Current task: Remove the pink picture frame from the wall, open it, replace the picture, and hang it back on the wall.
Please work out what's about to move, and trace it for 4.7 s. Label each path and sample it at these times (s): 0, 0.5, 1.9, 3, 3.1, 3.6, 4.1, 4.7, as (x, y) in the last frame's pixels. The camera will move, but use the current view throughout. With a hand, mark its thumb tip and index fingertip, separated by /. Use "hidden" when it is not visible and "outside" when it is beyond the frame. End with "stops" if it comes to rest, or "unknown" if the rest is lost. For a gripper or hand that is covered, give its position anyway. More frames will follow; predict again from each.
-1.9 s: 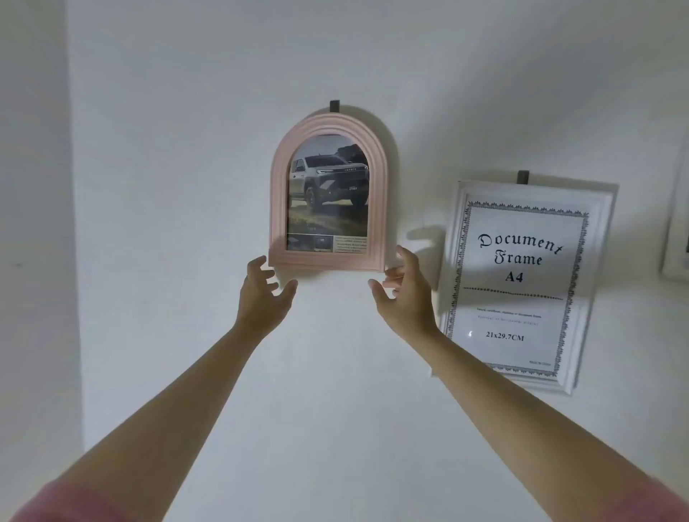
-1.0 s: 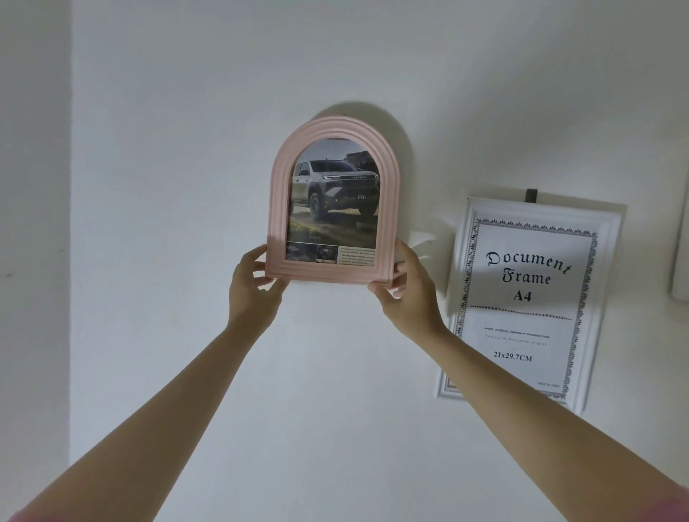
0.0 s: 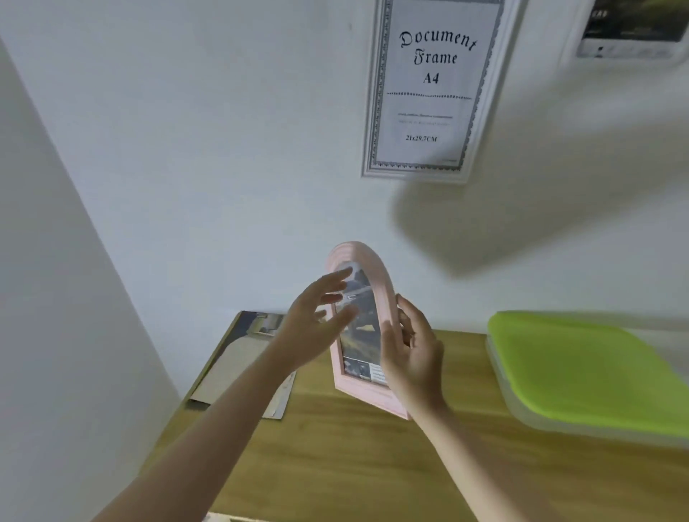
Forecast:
pink arched picture frame: (366, 328) (372, 384) (389, 460) (388, 461) (388, 462) (387, 458) (393, 459) (350, 427)
stained brown arched backing board: hidden hidden (389, 459) (389, 461) (389, 462) (388, 455) (392, 454) (349, 422)
left hand: (355, 306)/(352, 271) (369, 332)/(365, 311) outside/(337, 448) outside/(336, 441) outside/(336, 442) outside/(340, 441) outside/(342, 443) (317, 493)/(302, 415)
right hand: (388, 322)/(392, 298) (367, 396)/(375, 359) (414, 466)/(436, 437) (370, 412)/(382, 388) (368, 411)/(381, 389) (375, 405)/(383, 380) (423, 457)/(450, 435) (373, 458)/(402, 429)

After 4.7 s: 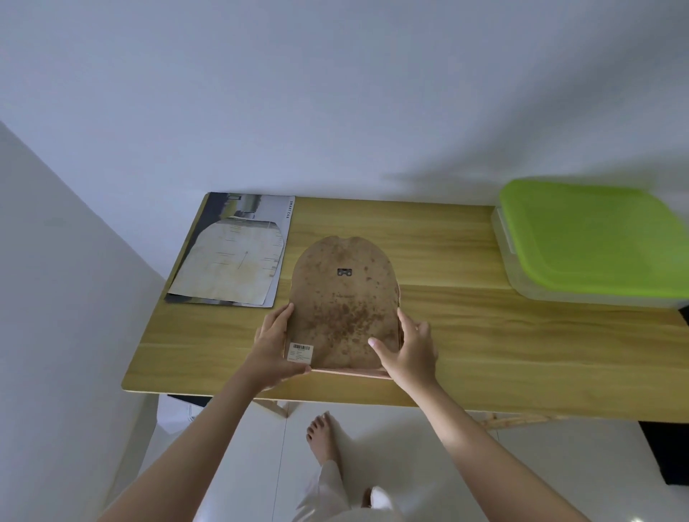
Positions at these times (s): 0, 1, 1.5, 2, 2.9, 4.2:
stained brown arched backing board: (343, 306) (452, 284) (450, 282) (456, 283) stops
arched silver truck picture with dashboard print on back: hidden (345, 310) (345, 310) (347, 307) (341, 308) (599, 368)
left hand: (315, 372)/(293, 303) (434, 333)/(423, 306) (428, 319)/(419, 291) (328, 327)/(308, 286) (313, 361)/(297, 292) (544, 382)/(533, 349)
right hand: (370, 338)/(399, 309) (489, 321)/(506, 302) (480, 317)/(490, 304) (369, 287)/(378, 265) (374, 284)/(370, 253) (606, 346)/(609, 328)

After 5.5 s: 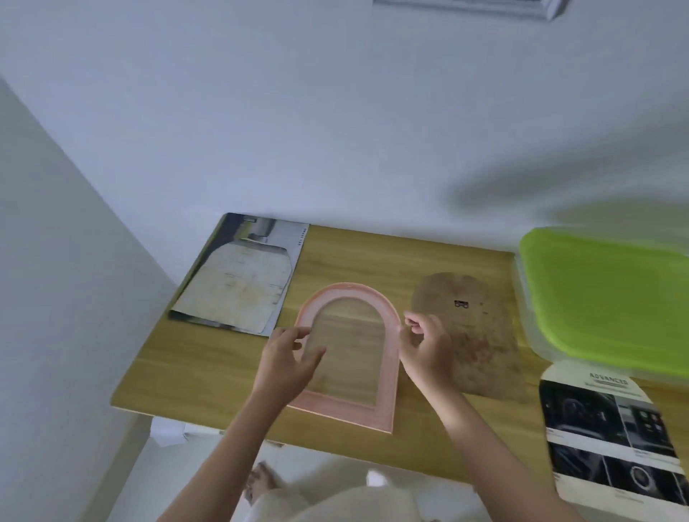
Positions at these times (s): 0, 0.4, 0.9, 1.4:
left hand: (324, 348)/(309, 330) (203, 305)/(188, 287) (206, 309)/(189, 283) (208, 311)/(189, 283)
right hand: (400, 328)/(403, 317) (275, 269)/(284, 256) (260, 274)/(283, 247) (260, 275)/(282, 247)

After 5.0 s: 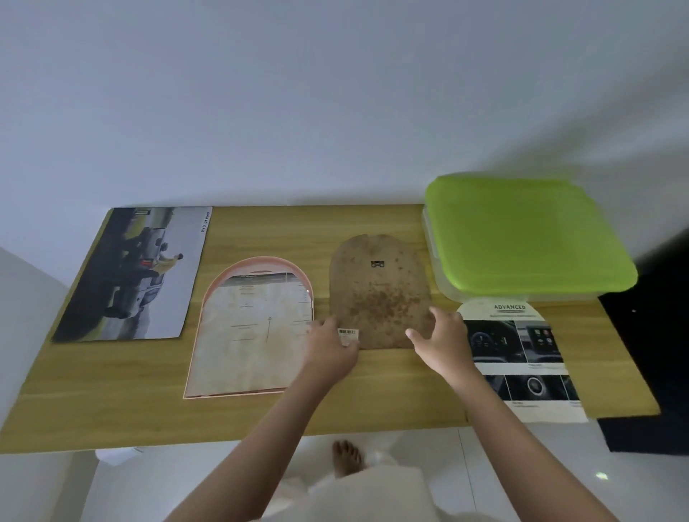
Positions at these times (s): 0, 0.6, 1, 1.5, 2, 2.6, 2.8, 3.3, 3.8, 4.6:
pink arched picture frame: (253, 326) (253, 326) (253, 326) (253, 326) (244, 329) (247, 328) (249, 327) (244, 329) (235, 297) (182, 238)
stained brown arched backing board: (380, 293) (366, 299) (272, 327) (255, 328) (256, 328) (258, 327) (260, 326) (255, 328) (249, 295) hidden
dark truck picture with yellowed back: (254, 335) (254, 335) (254, 335) hidden hidden hidden hidden hidden hidden (189, 225)
left hand: (354, 338)/(341, 326) (330, 352)/(315, 315) (228, 390)/(218, 350) (209, 386)/(203, 352) (203, 385)/(205, 346) (205, 381)/(211, 337) (204, 381)/(214, 336) (198, 379)/(207, 338) (187, 338)/(195, 293) (216, 303)/(201, 260)
right hand: (408, 328)/(431, 307) (392, 340)/(422, 298) (297, 368)/(335, 316) (284, 374)/(317, 326) (289, 375)/(315, 323) (286, 381)/(307, 309) (278, 354)/(302, 285) (268, 344)/(302, 282) (280, 300)/(310, 262) (223, 229)/(245, 180)

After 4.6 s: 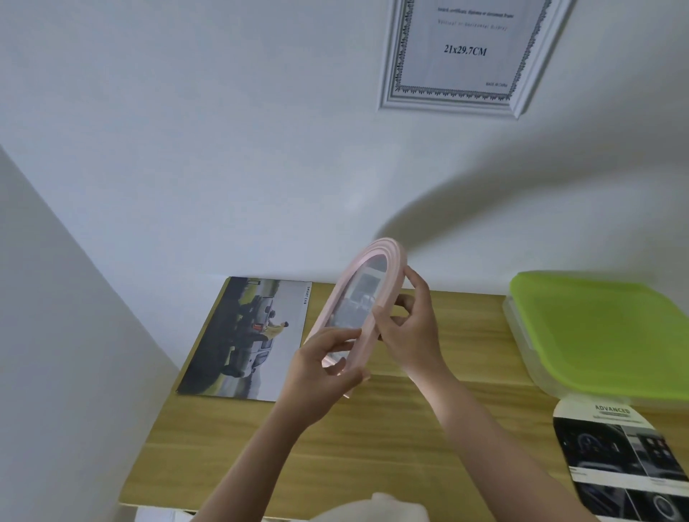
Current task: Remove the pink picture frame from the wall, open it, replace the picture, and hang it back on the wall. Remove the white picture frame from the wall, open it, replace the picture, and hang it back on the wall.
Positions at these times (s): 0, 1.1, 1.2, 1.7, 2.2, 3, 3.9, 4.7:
pink arched picture frame: (357, 312) (240, 62) outside outside outside outside stops
dark truck picture with yellowed back: (355, 301) (235, 50) outside outside outside outside stops
white A4 document frame: (472, 43) (472, 43) (472, 43) (472, 43) (472, 43) (472, 43) outside (451, 235)
left hand: (369, 372)/(367, 332) (180, 113)/(151, 53) (152, 35)/outside outside outside outside (404, 33)/outside (363, 266)/(362, 228)
right hand: (374, 306)/(398, 268) (307, 53)/(314, 2) outside outside outside outside (553, 14)/outside (516, 242)/(526, 214)

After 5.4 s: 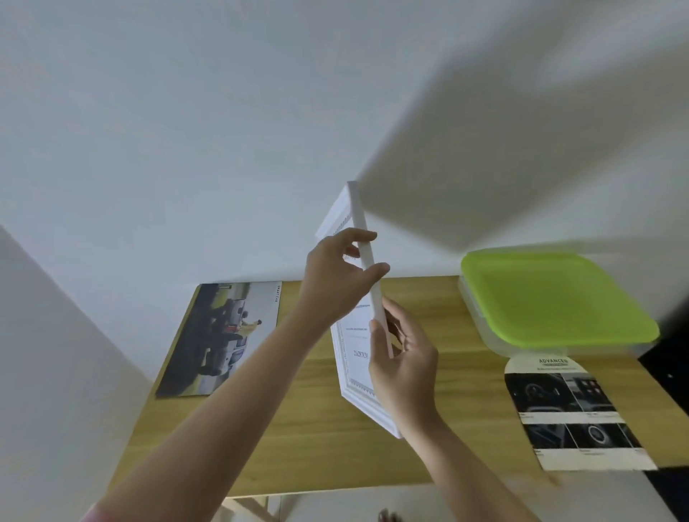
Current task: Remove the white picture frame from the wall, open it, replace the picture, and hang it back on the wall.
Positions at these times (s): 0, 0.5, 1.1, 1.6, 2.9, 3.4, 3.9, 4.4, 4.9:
white A4 document frame: (361, 312) (347, 323) (359, 349) (346, 360) (335, 364) (326, 362) (312, 353) stops
brown rectangular backing board: hidden (351, 322) (360, 347) (347, 357) (334, 356) (324, 349) (320, 328) (411, 337) (431, 336)
left hand: (386, 263)/(378, 234) (301, 272)/(300, 240) (324, 371)/(309, 336) (319, 388)/(298, 353) (289, 371)/(284, 355) (277, 366)/(276, 350) (272, 342)/(270, 327) (374, 360)/(365, 328) (404, 373)/(392, 350)
right hand: (377, 323)/(377, 297) (394, 323)/(402, 304) (396, 353)/(411, 327) (383, 369)/(397, 349) (379, 423)/(388, 371) (366, 415)/(378, 368) (369, 380)/(377, 350) (468, 388)/(470, 357) (471, 381)/(486, 359)

